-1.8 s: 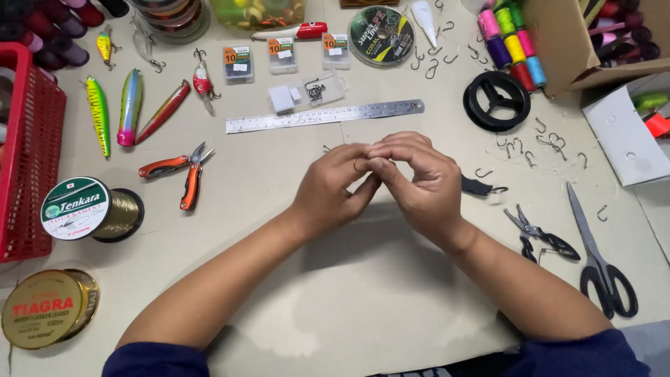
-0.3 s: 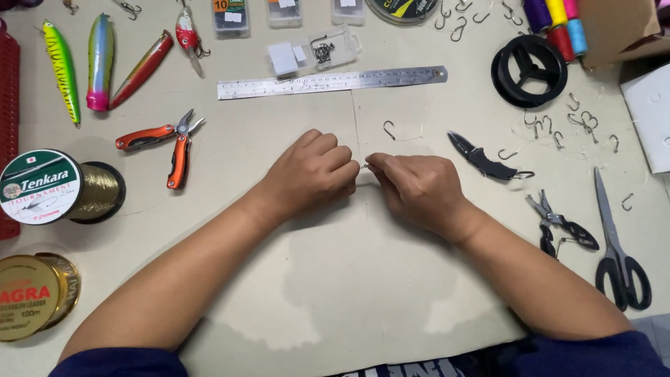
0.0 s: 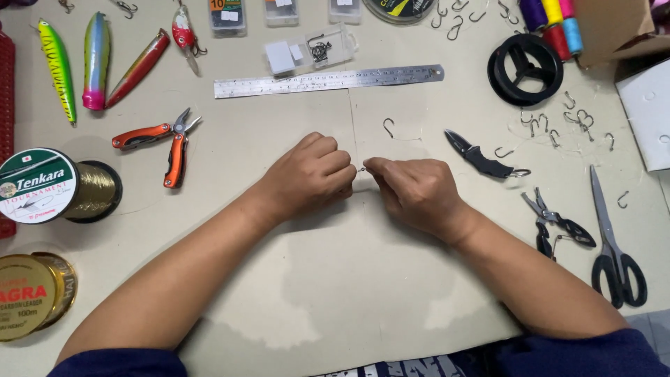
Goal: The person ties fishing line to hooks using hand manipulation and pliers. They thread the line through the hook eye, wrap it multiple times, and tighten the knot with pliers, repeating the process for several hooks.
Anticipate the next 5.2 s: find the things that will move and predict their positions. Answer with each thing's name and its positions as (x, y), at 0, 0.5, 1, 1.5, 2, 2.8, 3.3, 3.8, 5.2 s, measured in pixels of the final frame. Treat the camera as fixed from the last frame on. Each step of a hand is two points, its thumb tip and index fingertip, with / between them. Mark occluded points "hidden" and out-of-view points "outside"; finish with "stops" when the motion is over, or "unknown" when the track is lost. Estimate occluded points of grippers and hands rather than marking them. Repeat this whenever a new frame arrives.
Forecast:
orange-handled multitool pliers: (167, 141) (167, 141) (167, 141) (167, 141) (184, 134) (249, 144) (331, 185) (335, 182) (330, 172)
left hand: (351, 173)/(332, 181) (357, 167)/(345, 164) (354, 161)/(353, 162) (354, 174)/(353, 176) (194, 146)/(169, 116) (231, 127)/(265, 122) (339, 191)/(336, 164) (340, 186)/(336, 163) (330, 180)/(323, 164)

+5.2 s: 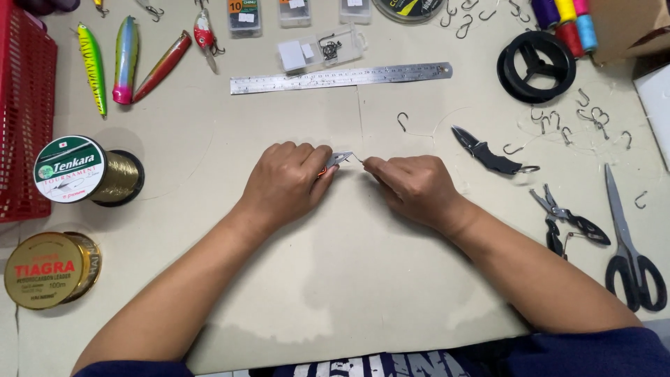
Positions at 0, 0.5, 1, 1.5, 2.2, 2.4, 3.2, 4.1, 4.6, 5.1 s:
orange-handled multitool pliers: (333, 162) (250, 122) (210, 118) (187, 130) stops
black-handled fishing pliers: (564, 218) (564, 218) (564, 218) (564, 218) (564, 218) (564, 218) (564, 218) (557, 221) (472, 152) (395, 140)
fishing hook tied on clear line: (352, 157) (363, 165) (364, 167) (367, 163) (361, 160) (361, 159) (354, 137) (344, 125) (347, 139) (347, 135)
left hand: (333, 170)/(327, 155) (253, 135)/(241, 117) (229, 138)/(210, 99) (362, 164)/(359, 162) (353, 169)/(343, 177) (354, 168)/(346, 176) (345, 143)/(346, 136) (333, 129)/(336, 129) (335, 137)/(338, 140) (336, 139)/(339, 139)
right hand: (375, 168)/(364, 165) (377, 158)/(372, 156) (376, 161)/(372, 160) (379, 159)/(375, 158) (377, 160)/(370, 159) (377, 158)/(372, 157) (376, 149)/(384, 122) (552, 244)/(581, 211) (456, 163)/(471, 126) (389, 147)/(392, 121)

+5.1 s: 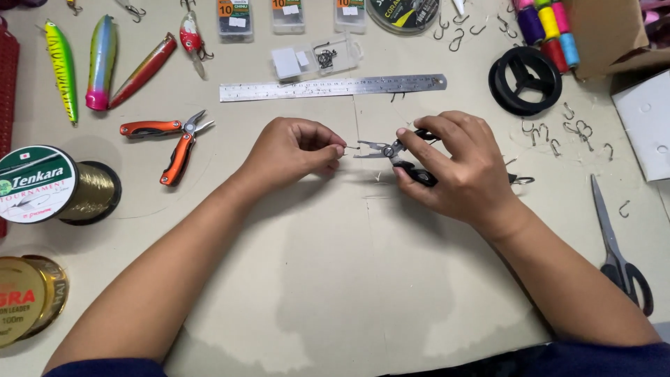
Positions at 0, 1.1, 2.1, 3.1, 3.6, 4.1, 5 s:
black-handled fishing pliers: (400, 153) (386, 159) (380, 163) (379, 165) (384, 162) (450, 190) (592, 252)
fishing hook tied on clear line: (408, 181) (408, 181) (408, 181) (408, 181) (408, 181) (408, 181) (385, 175)
left hand: (341, 152)/(343, 152) (338, 156)/(345, 155) (338, 154)/(344, 158) (338, 161)/(344, 158) (337, 161)/(342, 157) (336, 140)/(338, 142) (330, 143)/(333, 144)
right hand: (397, 161)/(403, 134) (384, 165)/(388, 142) (380, 165)/(384, 145) (380, 164)/(389, 150) (384, 167)/(394, 141) unknown

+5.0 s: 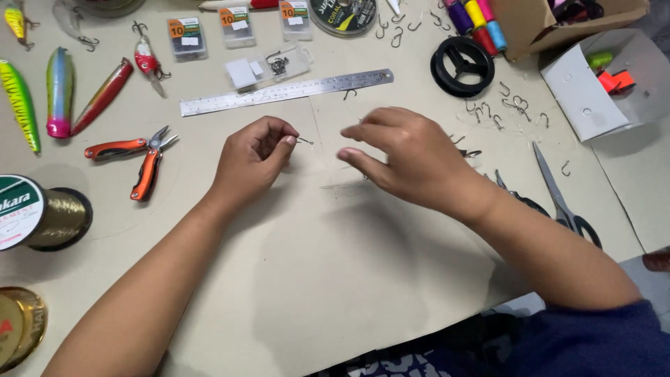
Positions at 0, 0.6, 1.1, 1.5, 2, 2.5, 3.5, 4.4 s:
fishing hook tied on clear line: (305, 140) (320, 78) (336, 81) (357, 67) (351, 84) (342, 92) (358, 115) (400, 113)
fishing hook tied on clear line: (350, 94) hidden hidden hidden (374, 130) (383, 161) hidden hidden
fishing hook tied on clear line: (347, 164) (335, 165) (358, 144) (377, 126) (351, 147) (342, 160) hidden hidden
left hand: (290, 141)/(293, 141) (325, 151)/(327, 136) (308, 146)/(309, 148) (286, 123)/(287, 138) (264, 119)/(262, 133) (271, 114)/(268, 122) (296, 136)/(294, 134) (270, 128)/(284, 124)
right hand: (346, 152)/(347, 137) (325, 86)/(317, 93) (350, 78)/(343, 90) (367, 72)/(364, 86) (357, 88)/(349, 95) (349, 98)/(343, 104) (371, 117)/(364, 118) (354, 146)/(342, 134)

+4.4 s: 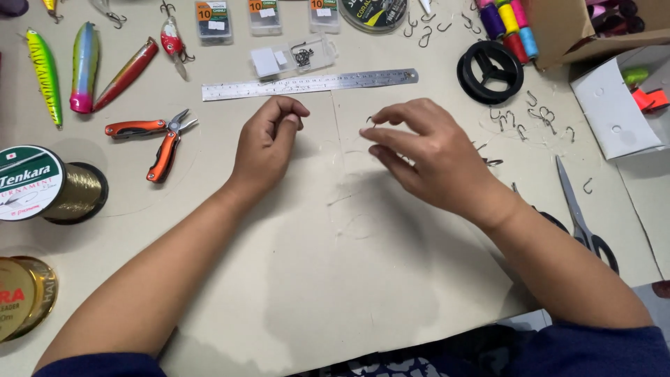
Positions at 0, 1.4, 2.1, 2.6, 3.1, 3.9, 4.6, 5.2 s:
black-handled fishing pliers: (542, 215) (542, 215) (542, 215) (542, 215) (542, 215) (500, 177) (346, 123) (343, 117)
left hand: (290, 118)/(304, 115) (322, 158)/(345, 153) (337, 137)/(341, 135) (335, 137)/(334, 133) (322, 129)/(319, 134) (315, 121)/(312, 133) (309, 120)/(312, 127) (310, 116)/(309, 128)
right hand: (375, 143)/(364, 130) (365, 139)/(361, 139) (351, 138)/(349, 141) (354, 132)/(348, 126) (538, 171)/(558, 120) (506, 202)/(502, 169) (350, 140)/(352, 107) (348, 136)/(349, 101)

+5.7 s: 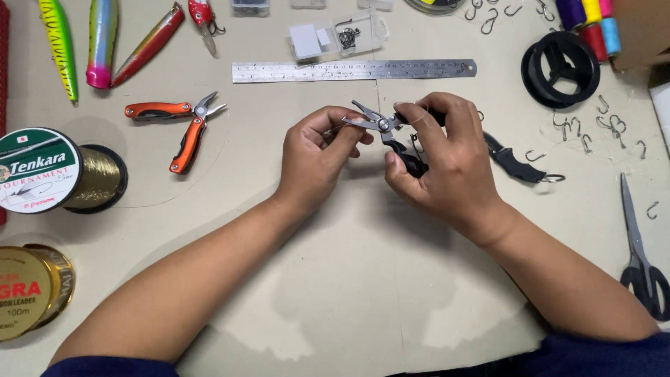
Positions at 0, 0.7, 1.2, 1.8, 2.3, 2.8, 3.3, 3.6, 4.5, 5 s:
black-handled fishing pliers: (394, 130) (394, 132) (390, 131) (383, 132) (381, 132) (385, 132) (388, 132) (395, 134) (401, 141) (402, 144)
left hand: (362, 121)/(364, 126) (357, 122)/(362, 119) (357, 119)/(362, 122) (357, 122)/(363, 120) (356, 127)/(362, 119) (357, 124)/(366, 124) (369, 139)/(372, 134) (371, 137)/(373, 131) (370, 138)/(374, 147) (372, 142)/(371, 152)
right hand: (393, 148)/(404, 107) (390, 152)/(405, 106) (387, 154)/(401, 108) (374, 158)/(395, 110) (371, 161)/(395, 110) (376, 160)/(398, 110) (380, 160)/(398, 111) (388, 156)/(401, 110) (398, 154)/(396, 118) (400, 156)/(404, 119)

